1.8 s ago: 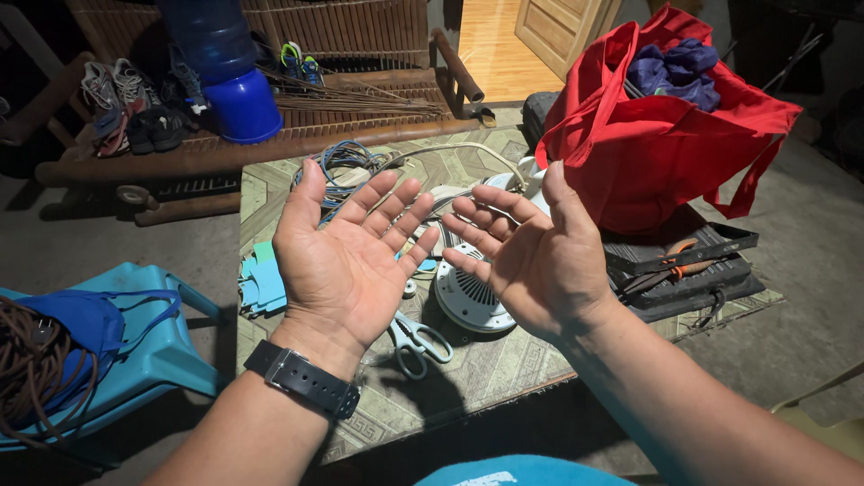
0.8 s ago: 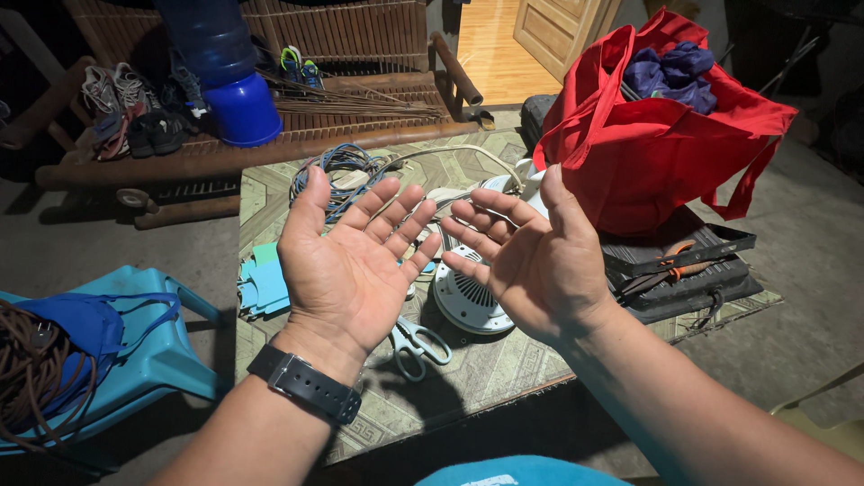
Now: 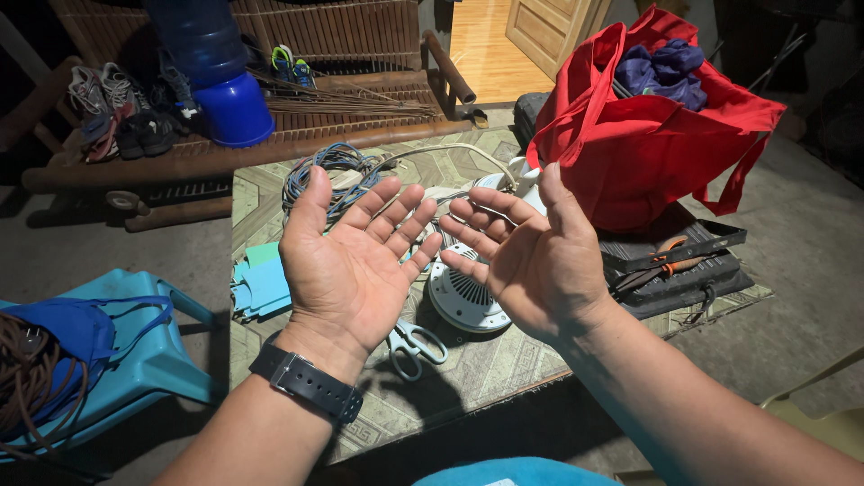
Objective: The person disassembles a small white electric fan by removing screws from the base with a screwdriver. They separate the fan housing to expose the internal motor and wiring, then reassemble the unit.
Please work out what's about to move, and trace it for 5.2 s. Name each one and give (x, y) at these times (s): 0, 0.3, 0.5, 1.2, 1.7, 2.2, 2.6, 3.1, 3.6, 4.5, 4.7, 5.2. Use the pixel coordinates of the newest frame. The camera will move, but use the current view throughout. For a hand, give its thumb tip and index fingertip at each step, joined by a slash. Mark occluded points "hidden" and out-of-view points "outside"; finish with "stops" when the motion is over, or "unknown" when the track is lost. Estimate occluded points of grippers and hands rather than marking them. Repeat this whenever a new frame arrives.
small white electric fan: (470, 285) (470, 285) (470, 285) (470, 285) (470, 285) (470, 285) (470, 285) (470, 285) (540, 216) (513, 234) (519, 224) (546, 189)
left hand: (313, 172)/(392, 183) (322, 174)/(402, 189) (327, 175)/(405, 190) (344, 183)/(419, 200) (369, 184)/(428, 202) (443, 213)/(450, 229) (499, 137)/(498, 140) (532, 121)/(526, 147) (496, 245)/(481, 238) (465, 246)/(460, 241) (480, 235)/(481, 232) (515, 185)/(504, 198)
right hand: (561, 163)/(472, 194) (567, 166)/(478, 196) (572, 171)/(482, 198) (580, 174)/(489, 203) (575, 188)/(507, 217) (566, 243)/(556, 236) (597, 208)/(588, 206) (591, 221)/(583, 217) (562, 257)/(558, 242) (530, 272)/(523, 262) (537, 257)/(521, 251) (548, 222)/(526, 196)

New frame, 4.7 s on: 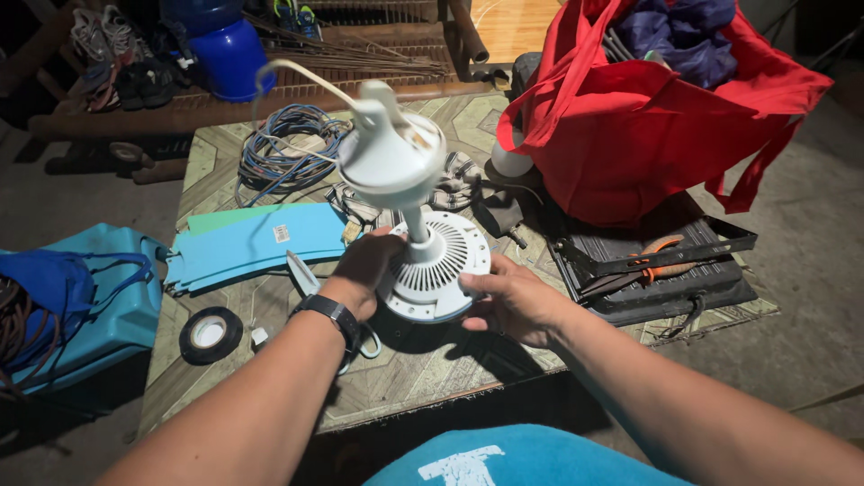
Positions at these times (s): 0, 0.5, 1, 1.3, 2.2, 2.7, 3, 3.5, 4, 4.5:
small white electric fan: (421, 243) (418, 211) (419, 199) (423, 193) (412, 202) (413, 205) (415, 209) (423, 212) stops
left hand: (408, 241)/(419, 235) (435, 188)/(436, 199) (420, 155)/(442, 178) (418, 147)/(448, 168) (416, 163)/(435, 188) (426, 163)/(446, 184) (431, 167)/(450, 189) (441, 172)/(460, 195) (446, 167)/(463, 193) (446, 162)/(463, 206)
right hand: (462, 277)/(457, 263) (460, 242)/(457, 200) (473, 201)/(453, 158) (473, 199)/(455, 150) (489, 221)/(467, 161) (487, 229)/(463, 167) (483, 230)/(456, 173) (495, 230)/(476, 180) stops

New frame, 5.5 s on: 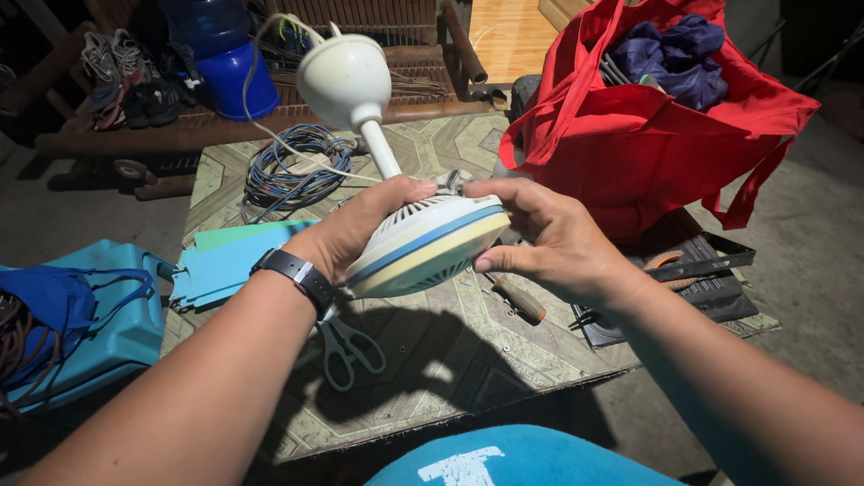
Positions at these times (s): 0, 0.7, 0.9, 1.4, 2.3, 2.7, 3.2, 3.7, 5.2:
small white electric fan: (416, 224) (415, 230) (420, 226) (430, 233) (444, 232) (447, 234) (436, 235) (446, 220) (438, 198)
left hand: (427, 184)/(450, 209) (430, 192)/(450, 223) (416, 183)/(445, 214) (416, 206)/(429, 221) (460, 273)/(447, 207) (459, 260)/(451, 217) (402, 241)/(439, 230) (390, 262)/(438, 209) (450, 242)/(440, 166)
right hand: (475, 266)/(464, 190) (452, 287)/(452, 206) (456, 286)/(458, 184) (455, 300)/(460, 220) (462, 303)/(468, 218) (459, 301)/(464, 218) (464, 296)/(471, 211) (480, 277)/(485, 180) (502, 211)/(460, 189)

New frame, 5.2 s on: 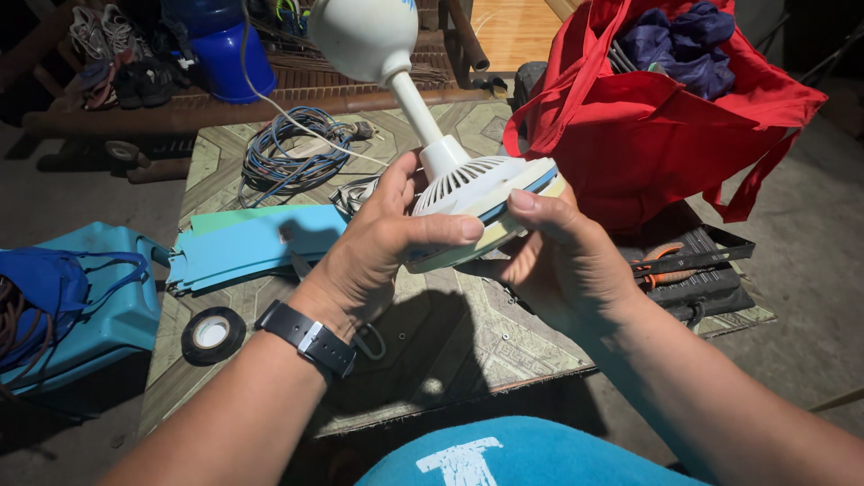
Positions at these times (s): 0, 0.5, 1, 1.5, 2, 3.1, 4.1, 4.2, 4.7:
small white electric fan: (455, 182) (459, 178) (460, 159) (464, 136) (461, 139) (467, 143) (480, 146) (480, 145) (480, 135)
left hand: (470, 227)/(455, 150) (461, 226)/(448, 149) (473, 190)/(447, 138) (475, 159)/(465, 136) (466, 166)/(462, 141) (463, 164)/(474, 144) (500, 178)/(470, 125) (499, 180)/(468, 124) (504, 151)/(473, 120)
right hand: (523, 197)/(475, 174) (533, 186)/(482, 167) (534, 154)/(507, 158) (539, 143)/(517, 115) (520, 135)/(509, 116) (519, 148)/(514, 114) (553, 141)/(525, 129) (558, 136)/(516, 131) (597, 117)/(497, 134)

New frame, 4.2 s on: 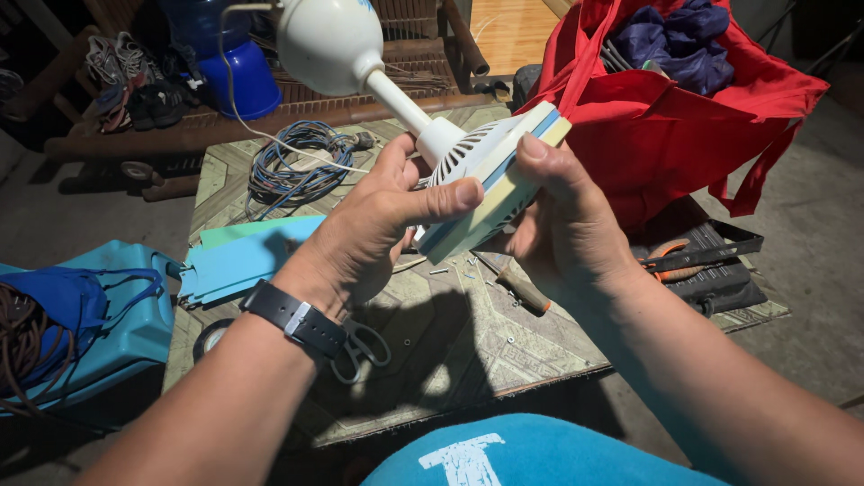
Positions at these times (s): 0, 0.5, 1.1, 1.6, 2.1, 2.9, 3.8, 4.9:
small white electric fan: (459, 155) (458, 146) (476, 140) (489, 134) (462, 163) (448, 189) (441, 205) (435, 236)
left hand: (474, 188)/(450, 135) (475, 160)/(454, 131) (481, 162)/(485, 112) (480, 147)/(460, 91) (447, 89)/(453, 144) (443, 116)/(430, 155) (440, 146)/(427, 178) (417, 241)/(426, 234)
right hand: (531, 142)/(495, 139) (565, 122)/(478, 143) (617, 122)/(489, 129) (637, 116)/(490, 117) (597, 121)/(455, 127) (555, 198)/(486, 165) (537, 218)/(492, 189) (490, 245)/(449, 228)

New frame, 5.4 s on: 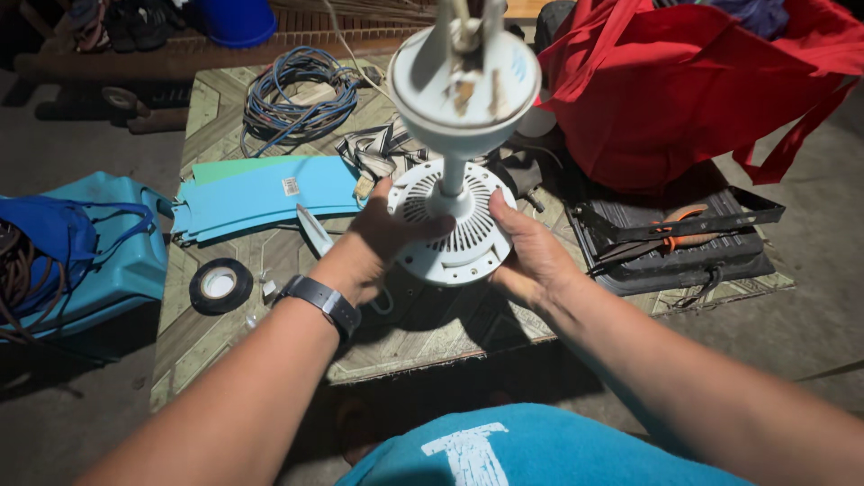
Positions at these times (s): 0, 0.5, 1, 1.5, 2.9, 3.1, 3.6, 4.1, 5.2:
small white electric fan: (451, 203) (445, 239) (452, 240) (448, 245) (441, 227) stops
small metal screw: hidden hidden hidden hidden hidden hidden (491, 265) (490, 276) (468, 284)
left hand: (451, 226)/(402, 181) (455, 261)/(407, 218) (460, 257)/(405, 219) (459, 263)/(406, 203) (461, 250)/(418, 211) (458, 252)/(415, 206) (462, 252)/(402, 208) stops
right hand: (496, 193)/(467, 197) (465, 228)/(445, 233) (475, 239)/(468, 237) (477, 249)/(483, 247) (505, 222)/(505, 221) (518, 215)/(521, 218) (502, 266)/(493, 267) (493, 276)/(499, 275) (469, 292)/(477, 282)

